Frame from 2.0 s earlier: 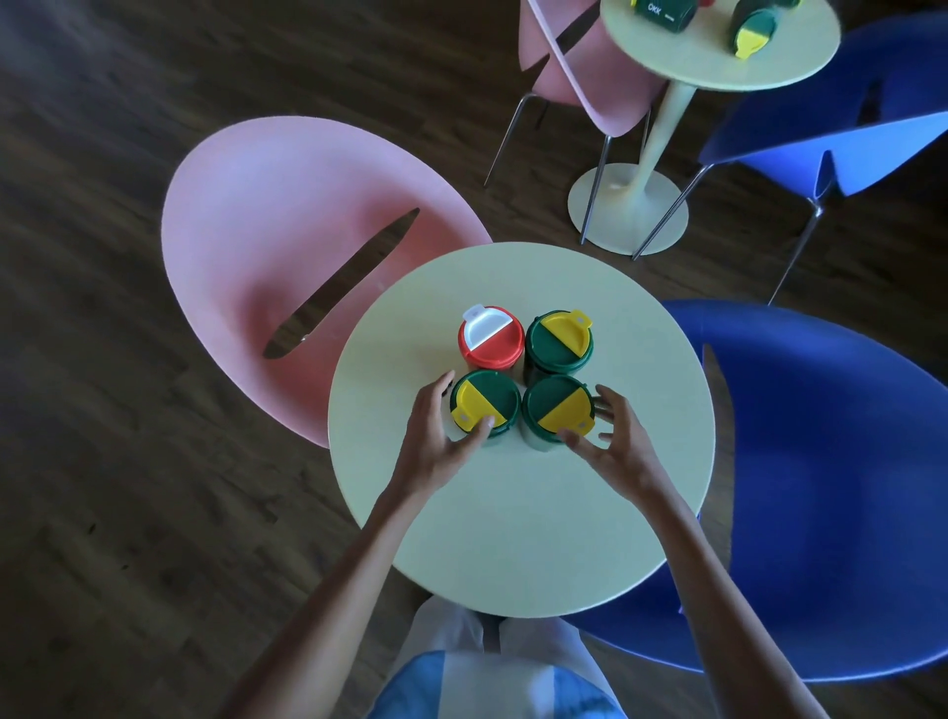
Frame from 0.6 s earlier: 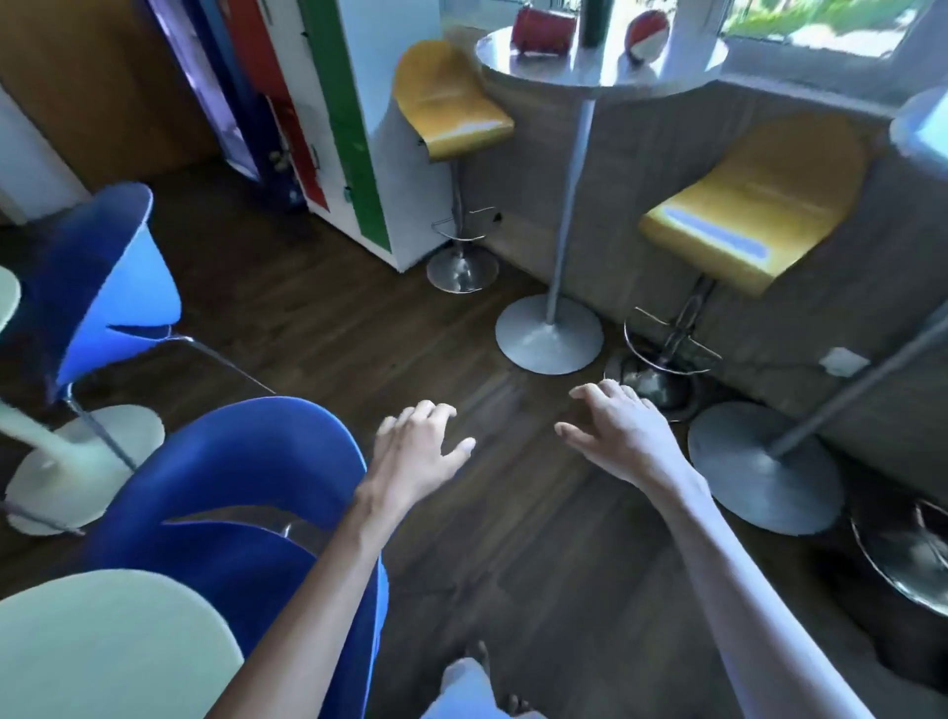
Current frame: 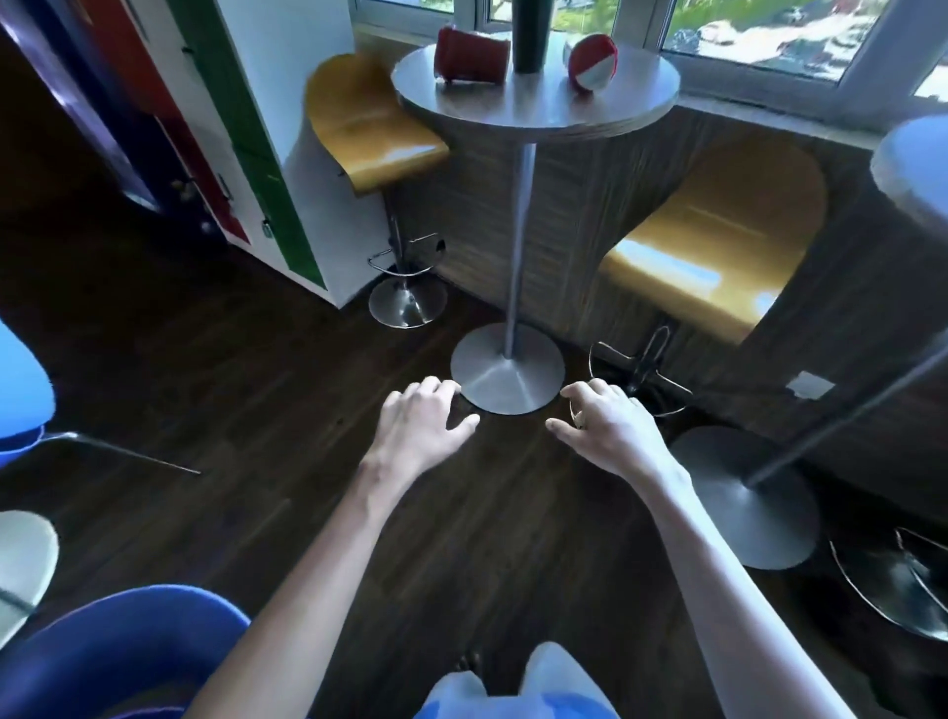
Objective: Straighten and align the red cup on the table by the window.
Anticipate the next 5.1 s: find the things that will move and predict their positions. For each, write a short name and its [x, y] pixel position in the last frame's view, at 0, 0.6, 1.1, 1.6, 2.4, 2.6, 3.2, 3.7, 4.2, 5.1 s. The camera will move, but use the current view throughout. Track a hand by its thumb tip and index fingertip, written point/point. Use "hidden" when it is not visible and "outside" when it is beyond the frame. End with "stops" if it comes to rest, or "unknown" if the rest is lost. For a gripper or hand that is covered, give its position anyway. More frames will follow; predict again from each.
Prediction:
red cup with white flip lid: [472, 56] [472, 56] [472, 56] [471, 50] outside outside [466, 24] stops
left hand: [476, 413]/[456, 385] [505, 214]/[487, 205] [468, 59]/[447, 44] [458, 62]/[447, 27] outside outside [453, 27]/outside [458, 26]/[444, 5] [460, 48]/[453, 42] [578, 74]/[586, 29]
right hand: [548, 420]/[563, 387] [562, 218]/[566, 203] [506, 52]/[511, 28] [492, 67]/[500, 34] [489, 35]/[504, 3] [487, 39]/[497, 10] [479, 69]/[483, 51] [479, 75]/[483, 58] [490, 57]/[496, 46] [611, 77]/[613, 34]

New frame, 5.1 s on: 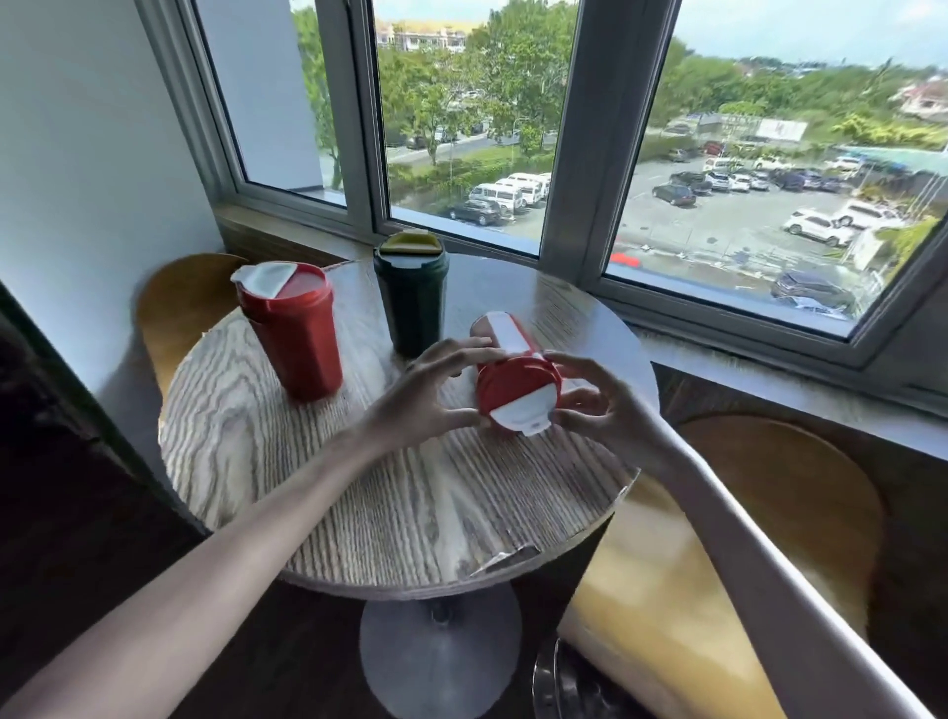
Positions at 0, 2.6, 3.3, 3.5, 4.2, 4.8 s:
red cup with white flip lid: [292, 329] [314, 319] [356, 334] [364, 337] stops
red cup with white flip lid: [512, 372] [512, 330] [466, 338] [466, 336] [459, 334] [456, 333]
left hand: [492, 418]/[499, 344] [348, 351]/[280, 309] [375, 372]/[322, 322] [381, 377]/[326, 329] [386, 377]/[332, 330] [380, 380]/[334, 329]
right hand: [551, 419]/[547, 353] [481, 353]/[535, 304] [443, 372]/[485, 321] [441, 384]/[490, 323] [434, 385]/[478, 333] [445, 388]/[474, 334]

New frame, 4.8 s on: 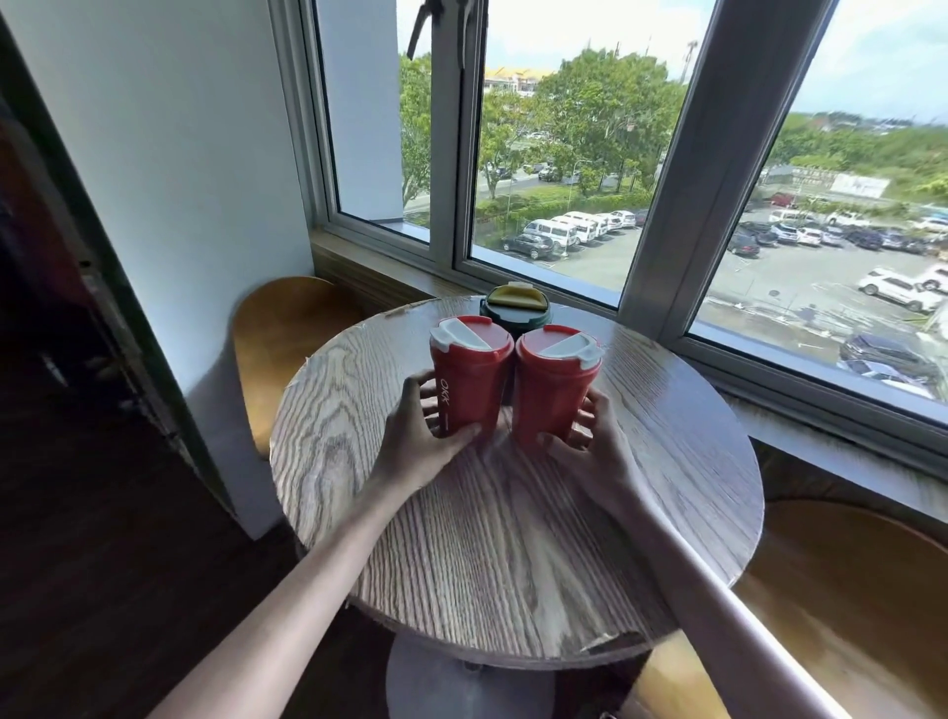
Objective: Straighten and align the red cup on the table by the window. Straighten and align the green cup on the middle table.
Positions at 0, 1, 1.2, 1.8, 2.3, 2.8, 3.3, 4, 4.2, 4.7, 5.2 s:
left hand: [479, 427]/[439, 372] [477, 428]/[436, 372] [477, 428]/[436, 373] [465, 427]/[426, 383] [471, 478]/[447, 445] [378, 688]/[343, 645] outside unknown
right hand: [538, 441]/[570, 390] [539, 442]/[568, 390] [539, 443]/[569, 390] [559, 425]/[588, 394] [569, 497]/[595, 456] [505, 633]/[513, 557] outside unknown

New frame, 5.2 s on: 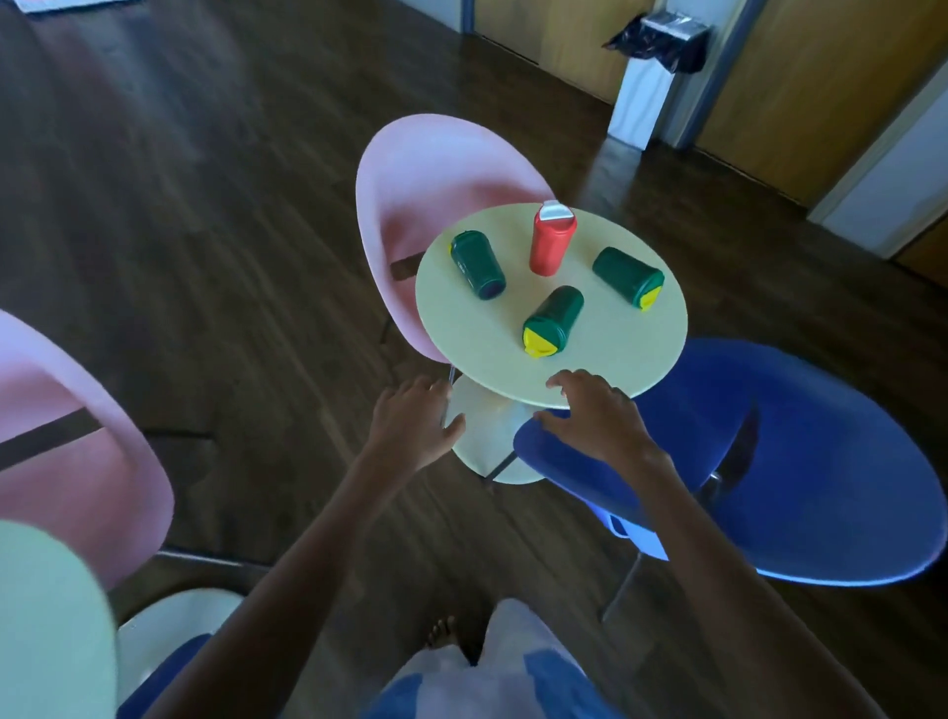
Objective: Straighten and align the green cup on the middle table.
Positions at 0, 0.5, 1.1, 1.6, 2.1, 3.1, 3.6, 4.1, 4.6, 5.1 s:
green cup with yellow flip lid: [477, 264] [477, 264] [476, 258] [480, 234] [478, 212] [484, 238] stops
green cup with yellow flip lid: [552, 322] [552, 322] [552, 322] [552, 322] [552, 322] [552, 322] [552, 322] [553, 314] [559, 302] [571, 251]
left hand: [464, 410]/[448, 388] [470, 283]/[453, 274] [470, 252]/[457, 263] [476, 236]/[464, 228] [470, 213]/[456, 196] [477, 253]/[465, 232] [503, 296]/[501, 278] [528, 329]/[534, 307] [539, 309]/[540, 293] [562, 239]/[556, 228]
right hand: [538, 410]/[552, 380] [516, 276]/[525, 263] [493, 263]/[498, 266] [492, 262]/[495, 243] [488, 241]/[493, 221] [491, 268]/[497, 243] [549, 275]/[548, 264] [557, 338]/[565, 307] [571, 320]/[575, 290] [592, 251]/[597, 235]

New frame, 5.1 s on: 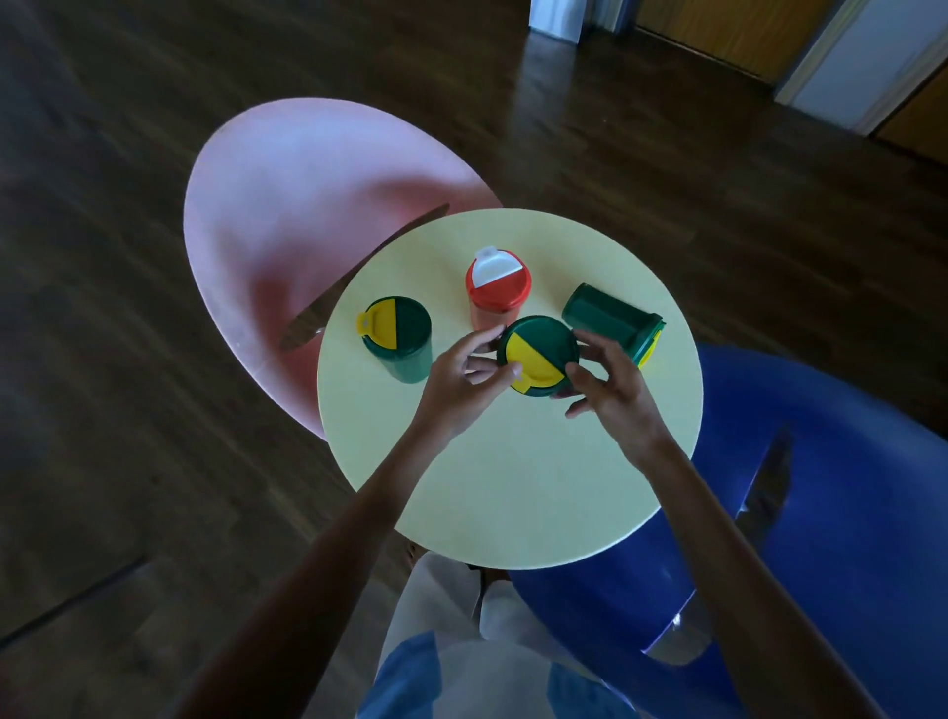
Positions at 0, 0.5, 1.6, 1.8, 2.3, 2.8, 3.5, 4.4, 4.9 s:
green cup with yellow flip lid: [536, 357] [528, 379] stops
green cup with yellow flip lid: [615, 322] [615, 322] [623, 327] [624, 330] [693, 266] [661, 304] [646, 327] stops
left hand: [520, 366]/[505, 328] [511, 377]/[499, 351] [586, 325]/[611, 291] [586, 330]/[609, 292] [654, 305]/[648, 263] [636, 342]/[623, 300] [614, 352]/[623, 313] [415, 317]/[407, 289] [397, 366]/[391, 292]
right hand: [571, 365]/[573, 332] [556, 382]/[559, 357] [625, 367]/[660, 308] [626, 366]/[655, 313] [701, 286]/[759, 228] [658, 320]/[692, 294] [636, 355]/[676, 326] [537, 349]/[566, 332] [504, 410]/[548, 346]

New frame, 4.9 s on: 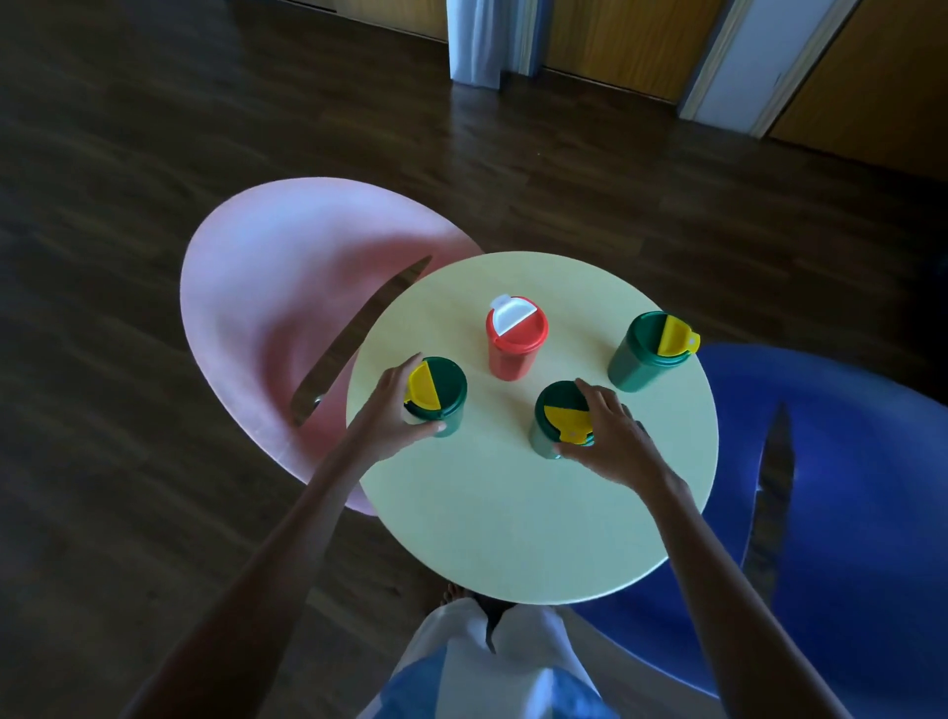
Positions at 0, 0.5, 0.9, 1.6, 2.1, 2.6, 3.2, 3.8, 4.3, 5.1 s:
green cup with yellow flip lid: [436, 394] [434, 393] [434, 394] [497, 394] stops
green cup with yellow flip lid: [652, 350] [652, 350] [652, 350] [652, 350] [652, 350] [652, 350] [652, 350] [652, 350] [652, 350] [634, 341]
left hand: [445, 425]/[422, 355] [442, 424]/[422, 356] [444, 423]/[424, 358] [514, 425]/[483, 363] [513, 427]/[486, 360] [506, 427]/[480, 363] [508, 426]/[478, 367] [511, 426]/[477, 367] [519, 349]/[480, 301] [535, 356]/[509, 294]
right hand: [556, 447]/[580, 379] [548, 445]/[586, 382] [545, 446]/[589, 388] [550, 445]/[597, 384] [546, 431]/[591, 378] [551, 430]/[591, 377] [548, 427]/[594, 379] [547, 425]/[598, 380] [640, 348]/[688, 329] [618, 354]/[665, 311]

